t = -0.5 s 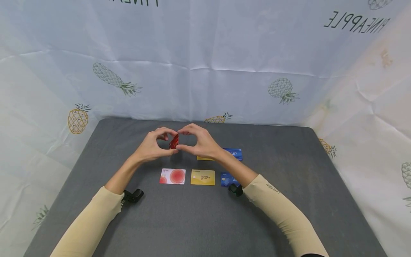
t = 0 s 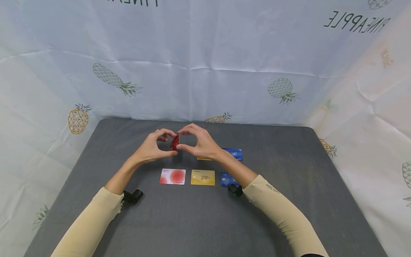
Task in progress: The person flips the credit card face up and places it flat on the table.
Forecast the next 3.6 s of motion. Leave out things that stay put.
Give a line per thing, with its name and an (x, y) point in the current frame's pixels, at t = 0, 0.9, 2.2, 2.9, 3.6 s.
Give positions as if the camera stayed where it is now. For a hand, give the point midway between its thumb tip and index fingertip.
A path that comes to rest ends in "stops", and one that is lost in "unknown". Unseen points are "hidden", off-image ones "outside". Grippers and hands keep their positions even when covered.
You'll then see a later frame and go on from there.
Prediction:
left hand: (174, 145) (171, 146) (166, 147) (166, 149) (166, 152)
right hand: (177, 141) (177, 141) (181, 142) (183, 148) (183, 151)

